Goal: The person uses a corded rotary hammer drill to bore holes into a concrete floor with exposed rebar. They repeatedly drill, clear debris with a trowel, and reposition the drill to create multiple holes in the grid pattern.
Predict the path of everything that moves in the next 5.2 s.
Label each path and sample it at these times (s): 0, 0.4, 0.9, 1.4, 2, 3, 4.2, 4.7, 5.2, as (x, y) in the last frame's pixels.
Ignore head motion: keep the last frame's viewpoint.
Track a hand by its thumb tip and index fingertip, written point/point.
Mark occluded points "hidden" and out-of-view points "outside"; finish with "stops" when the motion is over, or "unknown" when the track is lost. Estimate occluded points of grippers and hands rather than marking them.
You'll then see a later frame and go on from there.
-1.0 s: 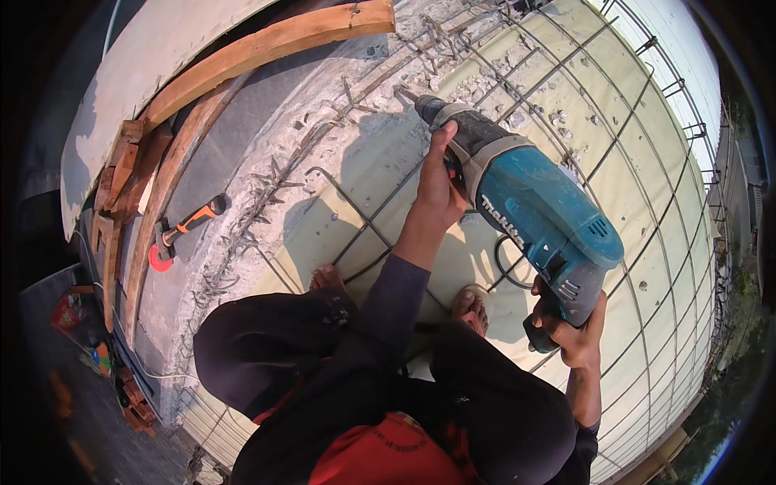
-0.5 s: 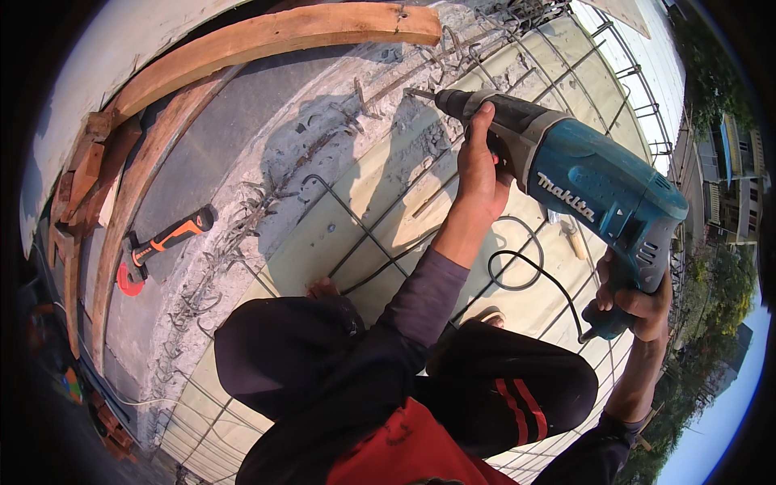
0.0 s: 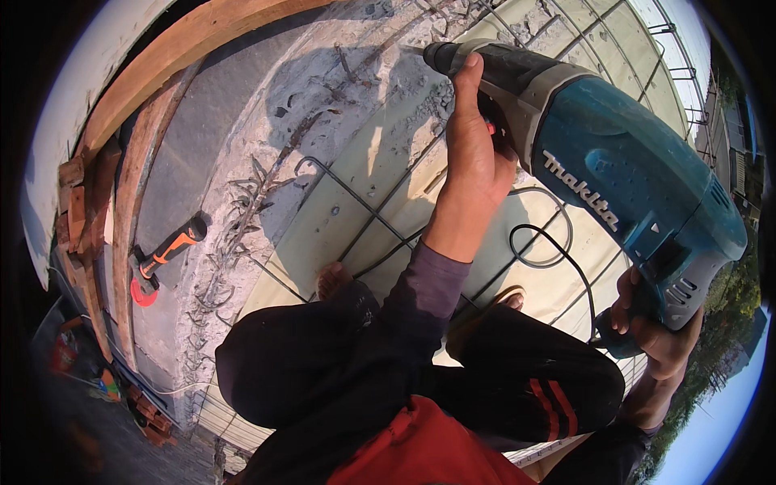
teal Makita corded rotary hammer drill: (600, 155) (576, 154) (400, 218) (437, 227) (418, 251) (365, 229) (384, 225) (364, 243) (562, 252)
left hand: (473, 58)/(504, 64) (452, 59)/(483, 65) (378, 109)/(428, 109) (400, 155)/(434, 147) (377, 173)/(431, 168) (363, 149)/(412, 137) (401, 152)/(434, 141) (383, 167)/(414, 152) (443, 176)/(501, 160)
right hand: (631, 328)/(650, 261) (608, 357)/(628, 283) (414, 403)/(419, 352) (426, 359)/(436, 332) (408, 337)/(425, 308) (382, 316)/(384, 301) (411, 328)/(413, 292) (389, 336)/(391, 305) (595, 397)/(610, 353)

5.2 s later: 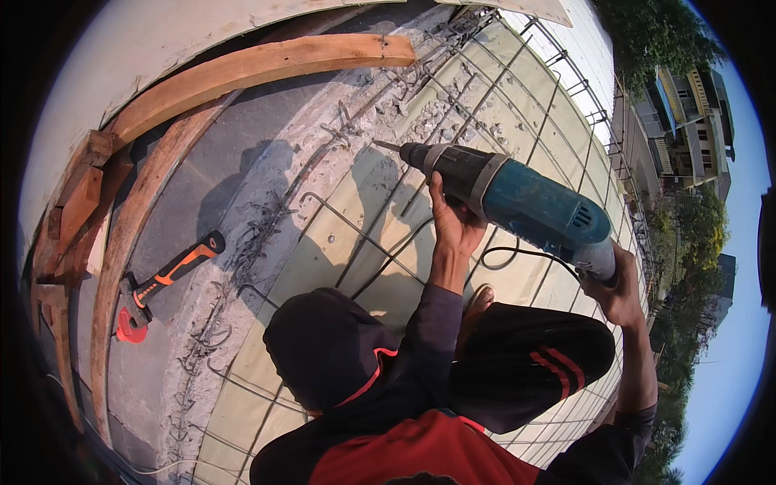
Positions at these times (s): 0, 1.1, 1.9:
teal Makita corded rotary hammer drill: (515, 198) (442, 203) (494, 193)
left hand: (429, 177)/(461, 165) (379, 234)/(375, 237) (530, 350)/(493, 377)
right hand: (585, 284)/(577, 249) (481, 207)/(479, 194) (391, 135)/(376, 114)

